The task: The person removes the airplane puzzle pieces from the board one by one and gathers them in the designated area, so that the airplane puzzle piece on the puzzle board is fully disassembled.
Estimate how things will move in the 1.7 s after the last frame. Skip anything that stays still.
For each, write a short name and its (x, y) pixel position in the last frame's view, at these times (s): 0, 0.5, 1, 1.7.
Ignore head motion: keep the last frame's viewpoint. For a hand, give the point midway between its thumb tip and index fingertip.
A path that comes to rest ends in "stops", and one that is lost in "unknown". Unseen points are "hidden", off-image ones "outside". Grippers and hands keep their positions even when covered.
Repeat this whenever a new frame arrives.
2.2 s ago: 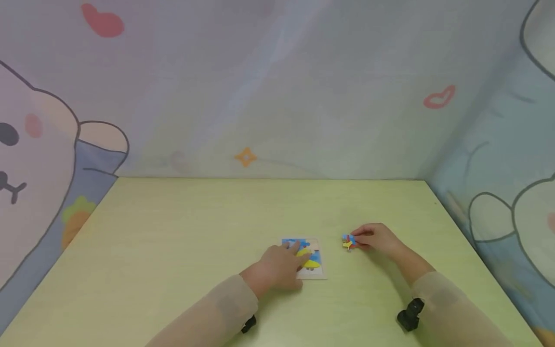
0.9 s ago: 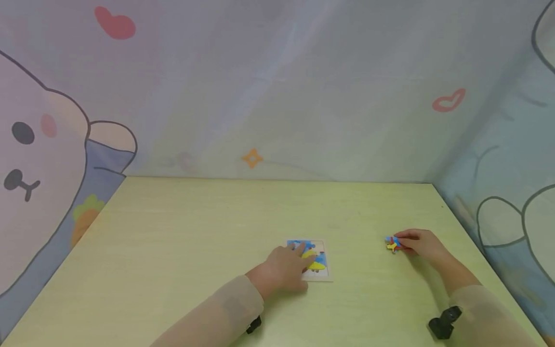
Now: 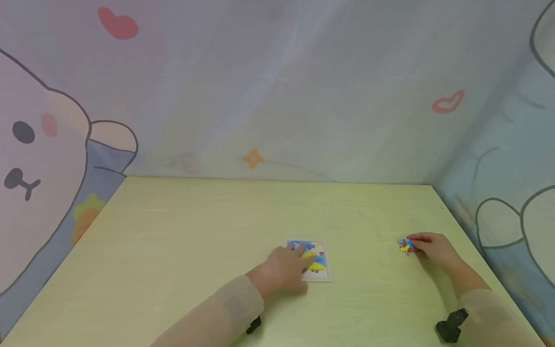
right hand: (400, 236) (402, 236) (404, 236) (372, 228)

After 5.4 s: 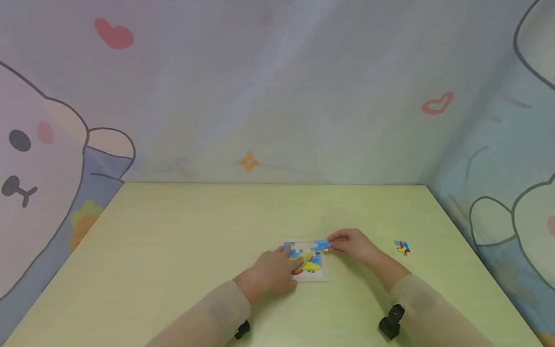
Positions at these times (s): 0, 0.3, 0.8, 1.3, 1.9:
blue sky edge puzzle piece: (322, 245) (328, 244) (340, 243) (354, 243) (374, 238)
right hand: (324, 239) (330, 238) (341, 237) (355, 237) (374, 234)

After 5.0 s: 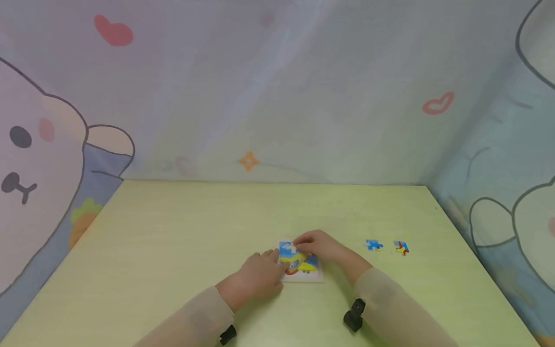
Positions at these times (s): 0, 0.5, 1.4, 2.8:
blue corner puzzle piece with cloud: (285, 248) (285, 248) (286, 248) (301, 243)
left hand: (283, 269) (289, 277) stops
right hand: (292, 241) (290, 241) (290, 239) (301, 234)

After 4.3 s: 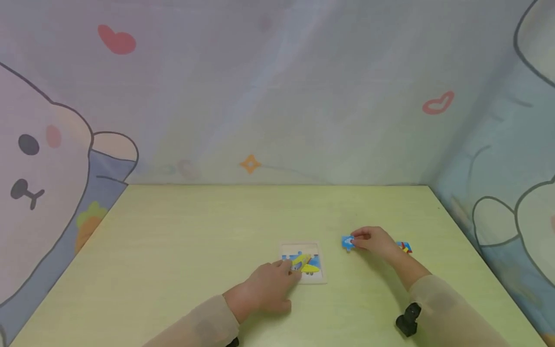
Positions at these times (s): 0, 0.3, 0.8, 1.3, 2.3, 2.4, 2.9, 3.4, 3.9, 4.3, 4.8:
blue and yellow edge puzzle piece: (314, 260) (314, 260) (314, 260) (314, 260) (314, 260) (314, 260) (315, 260) (315, 261) (314, 260) (314, 258) (328, 258)
left hand: (290, 281) (290, 281) (290, 281) (290, 281) (294, 281) (295, 281) (301, 281) stops
right hand: (345, 235) (346, 236) (347, 236) (348, 233) (313, 254) (313, 255) (313, 255) (313, 254) (312, 249) (313, 247) (326, 247)

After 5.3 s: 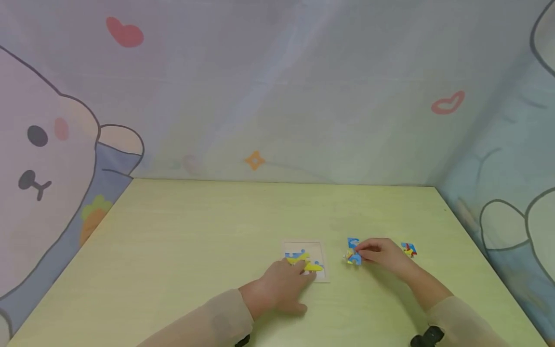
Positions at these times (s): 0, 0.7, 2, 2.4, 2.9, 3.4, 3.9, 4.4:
blue and yellow edge puzzle piece: (354, 258) (380, 260) (416, 267) stops
left hand: (307, 284) (306, 285) (304, 285) (301, 285) (295, 285) stops
right hand: (350, 247) (375, 250) (408, 256) (407, 258) (402, 247) (349, 245) (306, 245) (303, 249)

